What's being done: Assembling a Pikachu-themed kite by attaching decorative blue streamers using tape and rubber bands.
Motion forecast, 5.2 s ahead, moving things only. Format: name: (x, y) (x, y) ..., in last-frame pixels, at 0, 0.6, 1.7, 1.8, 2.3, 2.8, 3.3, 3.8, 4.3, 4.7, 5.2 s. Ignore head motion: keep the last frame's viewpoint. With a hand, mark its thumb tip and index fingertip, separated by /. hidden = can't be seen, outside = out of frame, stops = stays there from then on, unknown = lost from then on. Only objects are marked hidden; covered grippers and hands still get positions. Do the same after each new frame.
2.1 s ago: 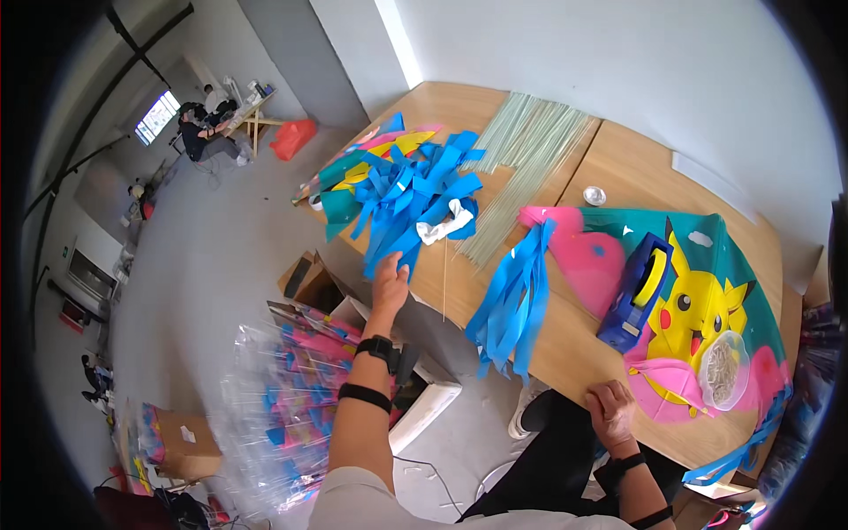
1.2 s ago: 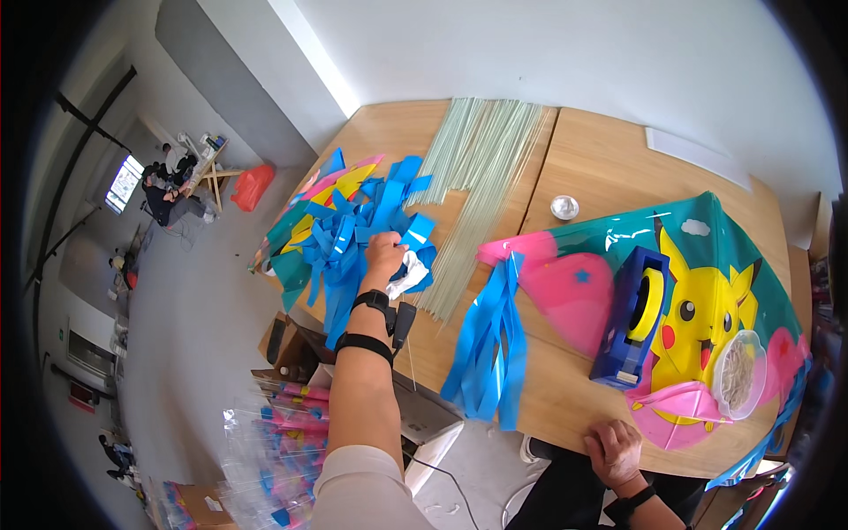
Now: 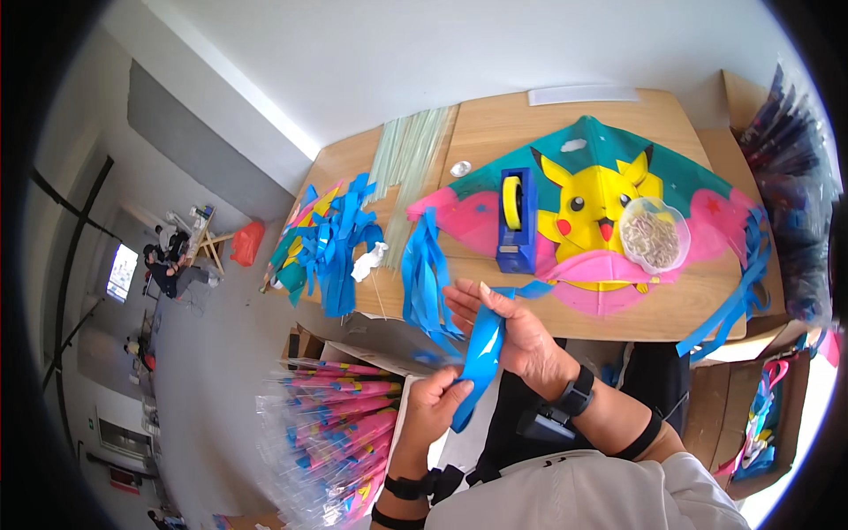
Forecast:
bunch of blue streamers: (482, 351) (590, 390) (588, 360) (584, 362) (577, 365) (582, 355) (584, 337) (577, 354) (581, 344) stops
small round clear plastic cap: (460, 168) (460, 168) (460, 168) (460, 168) (465, 163) (484, 235) stops
left hand: (470, 384)/(473, 376) (517, 423)/(514, 408) (460, 224)/(458, 221) (456, 190)/(451, 183) (469, 171)/(464, 153) (483, 252)/(481, 222) (551, 317)/(542, 322) (577, 340)/(571, 345) (574, 331)/(570, 330) (576, 337)/(572, 328) (539, 323)/(541, 297)
right hand: (485, 284)/(455, 282) (598, 346)/(567, 344) (584, 356)/(575, 366) (577, 364)/(569, 374) (572, 365)/(563, 372) (575, 356)/(568, 363) (576, 336)/(568, 340) (582, 344)/(574, 344) (603, 335)/(594, 335) (589, 346)/(590, 346) (588, 330)/(590, 337)

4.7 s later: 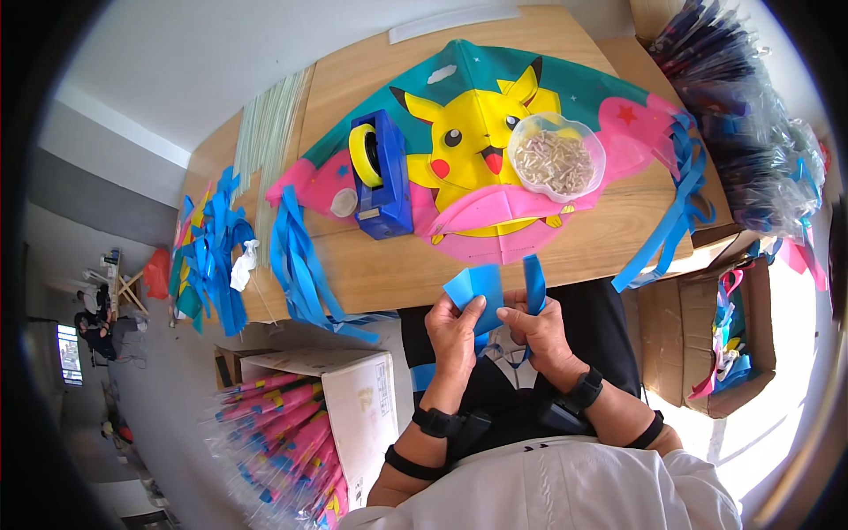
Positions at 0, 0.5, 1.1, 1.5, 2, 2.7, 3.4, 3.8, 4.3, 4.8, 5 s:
left hand: (483, 298)/(476, 288) (430, 293)/(423, 264) (489, 315)/(488, 277) (486, 314)/(487, 280) (484, 312)/(489, 280) (477, 304)/(478, 274) (365, 203)/(364, 208) (358, 219)/(353, 225) (401, 237)/(398, 243) (476, 244)/(480, 245) (477, 244)/(481, 245)
right hand: (501, 306)/(504, 305) (497, 285)/(502, 292) (507, 314)/(492, 284) (505, 315)/(495, 278) (507, 314)/(497, 274) (506, 317)/(500, 283) stops

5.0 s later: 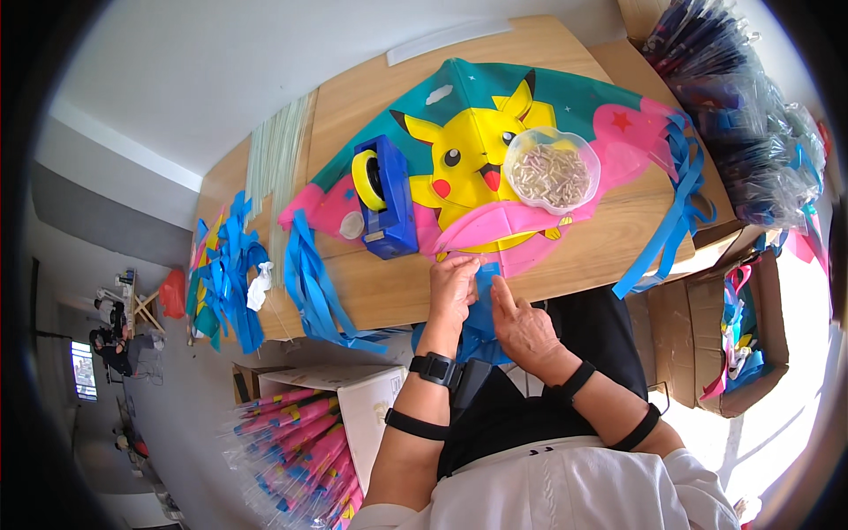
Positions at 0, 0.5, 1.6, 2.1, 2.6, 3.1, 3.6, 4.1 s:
bunch of blue streamers: (481, 318) (482, 320) (500, 282) (511, 282) (515, 290) (519, 309) (524, 299) (527, 296)
left hand: (480, 259)/(484, 260) (478, 256)/(482, 260) (514, 292)/(512, 303) (512, 291)/(504, 305) (518, 297)/(514, 297) (477, 302)/(479, 276) (523, 312)/(514, 277) (524, 313)/(517, 278)
right hand: (508, 324)/(504, 294) (501, 319)/(503, 307) (510, 305)/(520, 283) (528, 288)/(521, 292) (528, 306)/(538, 307) (529, 296)/(528, 301) stops

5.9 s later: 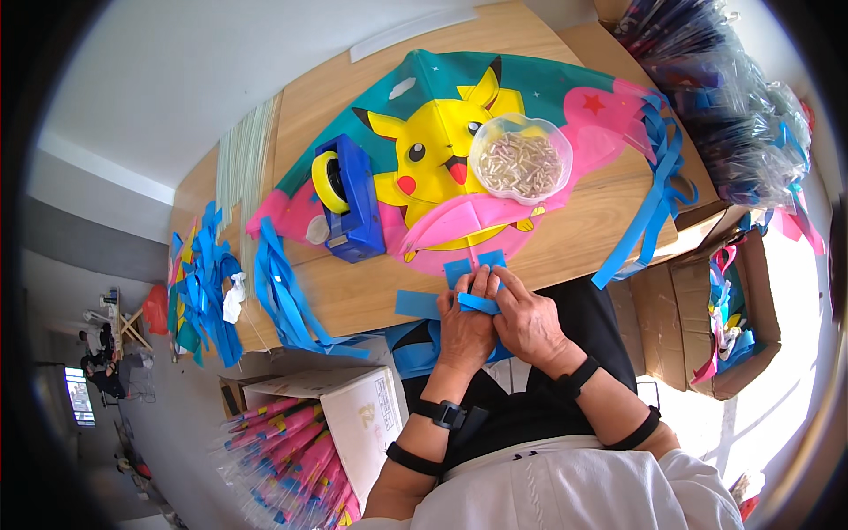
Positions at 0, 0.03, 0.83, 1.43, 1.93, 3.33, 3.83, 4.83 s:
bunch of blue streamers: (480, 303) (480, 304) (478, 301) (471, 319) (473, 319) stops
left hand: (497, 308)/(495, 274) (497, 308)/(495, 274) (493, 307)/(495, 277) (330, 234)/(328, 233) (333, 228)/(332, 230) (481, 245)/(486, 251) (479, 248)/(484, 251) (465, 247)/(463, 218)
right hand: (502, 314)/(503, 295) (502, 313)/(503, 295) (504, 310)/(498, 285) (506, 313)/(508, 307) (507, 313)/(509, 309) (503, 318)/(506, 312) (501, 315)/(504, 305) (506, 313)/(510, 309)

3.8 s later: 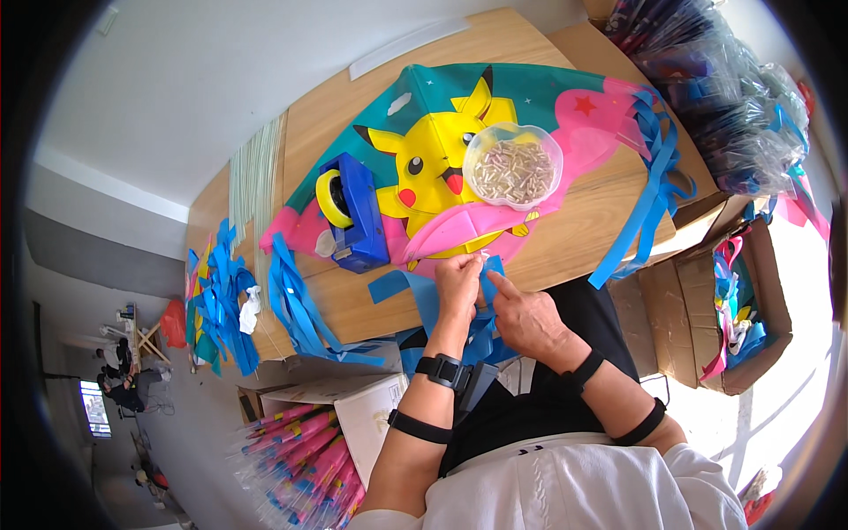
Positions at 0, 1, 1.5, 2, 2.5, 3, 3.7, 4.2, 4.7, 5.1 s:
bunch of blue streamers: (482, 325) (481, 323) (482, 318) (489, 293) (493, 312) (489, 318) (489, 324) (490, 317) (488, 323) (496, 319)
left hand: (479, 255)/(484, 257) (465, 254)/(461, 226) (477, 270)/(472, 266) (490, 289)/(490, 299) (487, 292)/(477, 311) (482, 296)/(470, 311) (473, 297)/(468, 314) (434, 357)/(420, 357) (475, 300)/(466, 321) (394, 302)/(385, 288)
right hand: (502, 319)/(505, 309) (507, 316)/(511, 312) (504, 317)/(508, 312) (490, 300)/(482, 309) (500, 294)/(492, 303) (499, 302)/(500, 296) (490, 308)/(488, 308) (497, 302)/(498, 305) (489, 307)/(487, 311) (498, 289)/(497, 298)

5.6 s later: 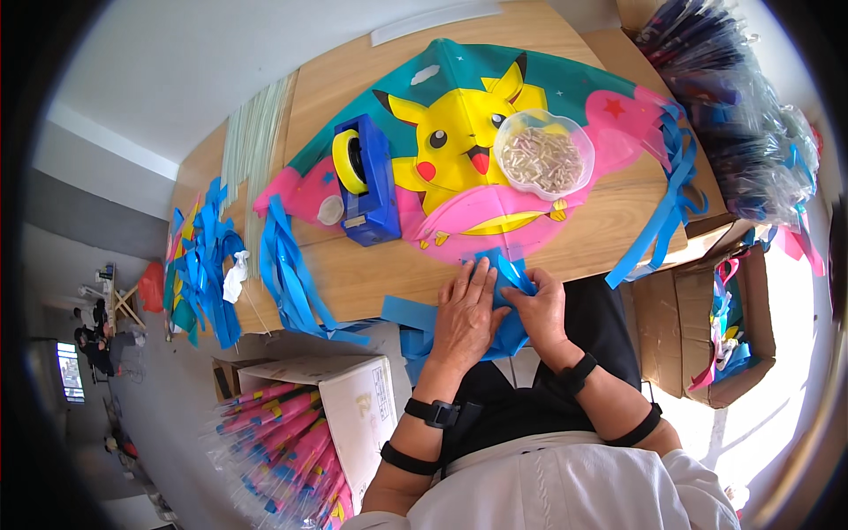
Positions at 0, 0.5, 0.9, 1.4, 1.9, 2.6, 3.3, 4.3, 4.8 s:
bunch of blue streamers: (507, 294) (506, 288) (507, 286) (493, 307) (481, 303) (474, 310) stops
left hand: (504, 309)/(492, 272) (504, 311)/(491, 271) (506, 311)/(492, 268) (498, 301)/(493, 266) (494, 303)/(493, 269) (339, 217)/(341, 215) (343, 225)/(335, 229) (470, 242)/(477, 245) (477, 242)/(483, 245)
right hand: (507, 288)/(517, 286) (508, 294)/(512, 299) (508, 292)/(513, 299) (512, 310)/(507, 294) (505, 298)/(494, 268) (508, 304)/(496, 274) stops

